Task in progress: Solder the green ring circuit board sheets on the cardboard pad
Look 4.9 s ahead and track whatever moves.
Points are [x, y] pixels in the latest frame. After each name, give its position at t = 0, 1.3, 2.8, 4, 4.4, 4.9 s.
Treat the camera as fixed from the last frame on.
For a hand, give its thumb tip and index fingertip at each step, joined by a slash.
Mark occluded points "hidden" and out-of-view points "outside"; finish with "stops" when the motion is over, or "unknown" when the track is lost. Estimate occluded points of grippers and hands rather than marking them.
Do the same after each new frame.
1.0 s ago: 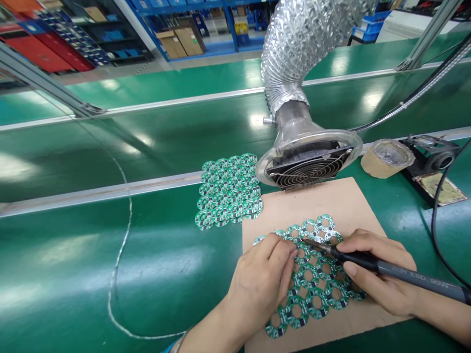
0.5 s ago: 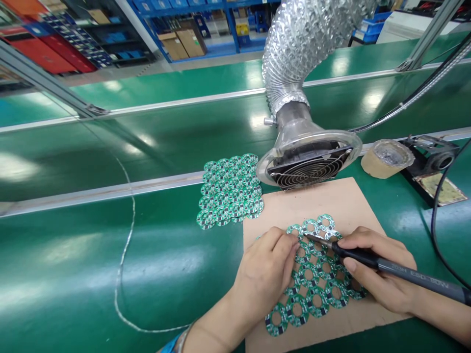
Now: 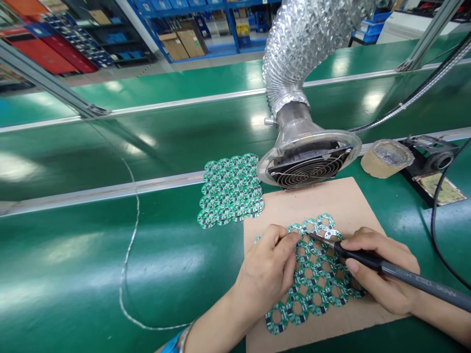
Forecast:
black and grey soldering iron: [381, 266] [371, 273] [351, 296] [349, 267] [353, 270] [357, 275]
long silver solder wire: [124, 270] [125, 271] [126, 286] [113, 245] [113, 248] [116, 250]
left hand: [290, 247]/[301, 236] [291, 241]/[299, 233] [312, 286]/[309, 293] [257, 255]/[257, 259] [258, 260]/[259, 264] [261, 259]/[262, 265]
right hand: [351, 260]/[344, 250] [344, 266]/[335, 252] [334, 280]/[318, 279] [324, 259]/[315, 247] [327, 259]/[315, 251] [331, 263]/[318, 256]

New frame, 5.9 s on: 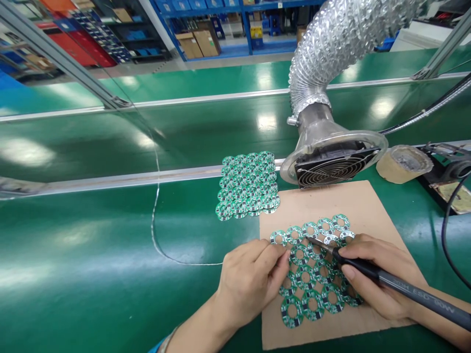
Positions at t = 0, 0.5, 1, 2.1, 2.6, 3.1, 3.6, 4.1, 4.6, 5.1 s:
black and grey soldering iron: [380, 276] [380, 281] [375, 281] [387, 290] [395, 296] [391, 298] [394, 299] [398, 301] [397, 302] [404, 298]
long silver solder wire: [152, 231] [151, 234] [154, 234] [157, 238] [158, 240] [159, 241] stops
left hand: [285, 252]/[283, 259] [283, 255]/[282, 262] [286, 258]/[280, 271] [292, 270]/[291, 275] [296, 272]/[294, 277] [298, 273]/[294, 280] [298, 276]/[297, 280] [296, 275]/[300, 277] [299, 276]/[304, 272] [298, 275]/[303, 273]
right hand: [351, 264]/[340, 256] [352, 268]/[341, 261] [347, 270]/[336, 261] [356, 280]/[345, 273] [359, 285]/[350, 276] [358, 288]/[348, 278] [362, 293]/[351, 283] [364, 293]/[353, 283] [363, 292]/[354, 286] [369, 291]/[360, 284]

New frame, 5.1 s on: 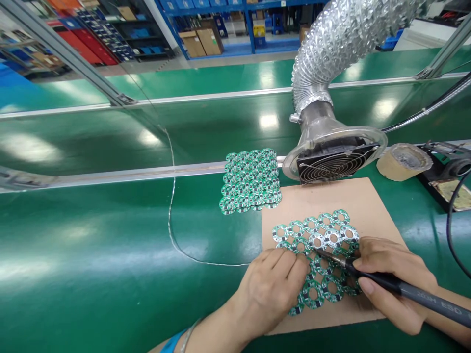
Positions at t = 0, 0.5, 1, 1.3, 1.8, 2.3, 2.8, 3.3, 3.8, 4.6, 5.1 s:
black and grey soldering iron: [400, 287] [395, 291] [390, 294] [390, 296] [416, 311] [402, 315] [405, 323] [407, 330] [399, 330] [400, 333] [427, 335]
long silver solder wire: [169, 230] [168, 232] [168, 231] [169, 232] [169, 233] [163, 244] [166, 243] [168, 243] [167, 239] [169, 238] [172, 240]
left hand: [298, 267]/[304, 265] [300, 272]/[303, 267] [296, 275]/[302, 267] [299, 272]/[304, 268] [291, 282]/[300, 282] [297, 286]/[303, 279] [301, 285]/[308, 276] [305, 288]/[309, 284] [298, 283]/[307, 274] [299, 281]/[308, 274] [302, 285]/[309, 279]
right hand: [366, 282]/[358, 274] [361, 287]/[351, 276] [358, 287]/[348, 278] [357, 286]/[347, 279] [377, 298]/[371, 287] [369, 302]/[359, 292] [370, 307]/[359, 297] [371, 314]/[360, 305] [365, 310]/[353, 300] [365, 314]/[355, 303] [384, 319]/[372, 307]

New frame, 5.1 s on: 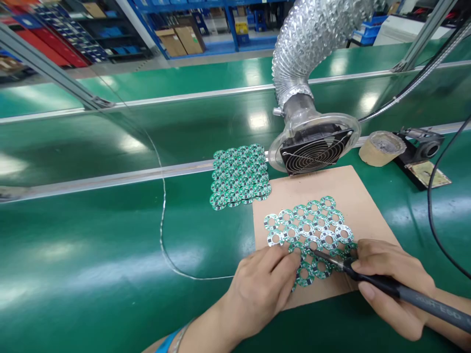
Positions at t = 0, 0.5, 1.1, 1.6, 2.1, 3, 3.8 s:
black and grey soldering iron: [398, 290] [390, 296] [392, 298] [391, 299] [386, 298] [386, 300] [415, 322]
left hand: [293, 267]/[300, 261] [295, 270]/[304, 262] [296, 269]/[303, 261] [298, 267]/[306, 260] [295, 267]/[302, 262] [289, 275]/[302, 266] [291, 277]/[298, 276]
right hand: [365, 285]/[353, 274] [361, 290]/[349, 281] [362, 292]/[349, 282] [362, 290]/[349, 282] [358, 291]/[345, 282] [358, 295]/[346, 286] [377, 309]/[368, 298]

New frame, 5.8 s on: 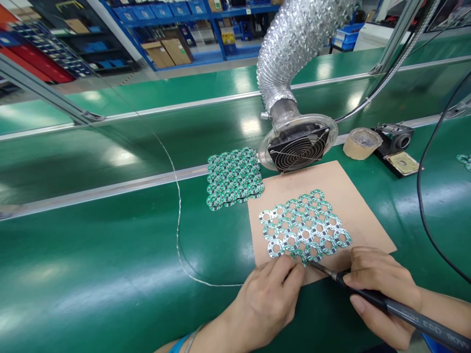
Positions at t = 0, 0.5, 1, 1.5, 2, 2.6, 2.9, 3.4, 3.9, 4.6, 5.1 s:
black and grey soldering iron: [385, 304] [385, 305] [387, 304] [384, 311] [395, 308] [390, 310] [387, 314] [390, 316] [391, 309] [365, 303] [372, 316]
long silver solder wire: [178, 234] [180, 234] [184, 235] [194, 235] [195, 230] [194, 228] [195, 228] [194, 229] [194, 227] [201, 227] [195, 229]
left hand: [294, 277]/[305, 269] [295, 280]/[308, 270] [294, 286]/[304, 284] [301, 296]/[310, 286] [293, 278]/[300, 281] [293, 279]/[303, 275] [295, 280]/[305, 277] [294, 279]/[303, 275] [293, 282]/[304, 277] [266, 304]/[272, 306] [267, 304]/[267, 311]
right hand: [361, 300]/[347, 291] [361, 299]/[348, 293] [362, 301]/[348, 294] [359, 310]/[348, 303] [367, 304]/[357, 298] [362, 304]/[351, 297] [361, 306]/[349, 300] [360, 306]/[348, 299] [361, 301]/[348, 291] [337, 288]/[326, 284] [349, 306]/[334, 299]

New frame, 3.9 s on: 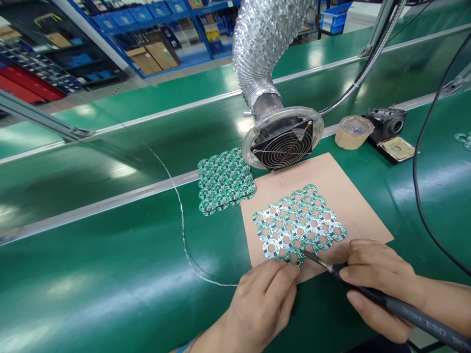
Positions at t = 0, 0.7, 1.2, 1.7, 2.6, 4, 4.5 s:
black and grey soldering iron: [386, 302] [361, 297] [367, 310] [368, 309] [365, 307] [364, 310] [362, 303]
long silver solder wire: [183, 235] [191, 235] [187, 237] [189, 235] [187, 233] [194, 238] [190, 233]
left hand: [289, 280]/[300, 274] [263, 305]/[268, 306] [265, 304]/[264, 311] [268, 300]/[266, 305] [267, 297]/[266, 307] [276, 303]/[271, 318] [273, 292]/[271, 307]
right hand: [357, 295]/[342, 287] [333, 283]/[321, 280] [346, 300]/[329, 295] [344, 300]/[328, 295] [340, 302]/[326, 294] [341, 306]/[324, 299] [339, 297]/[324, 292]

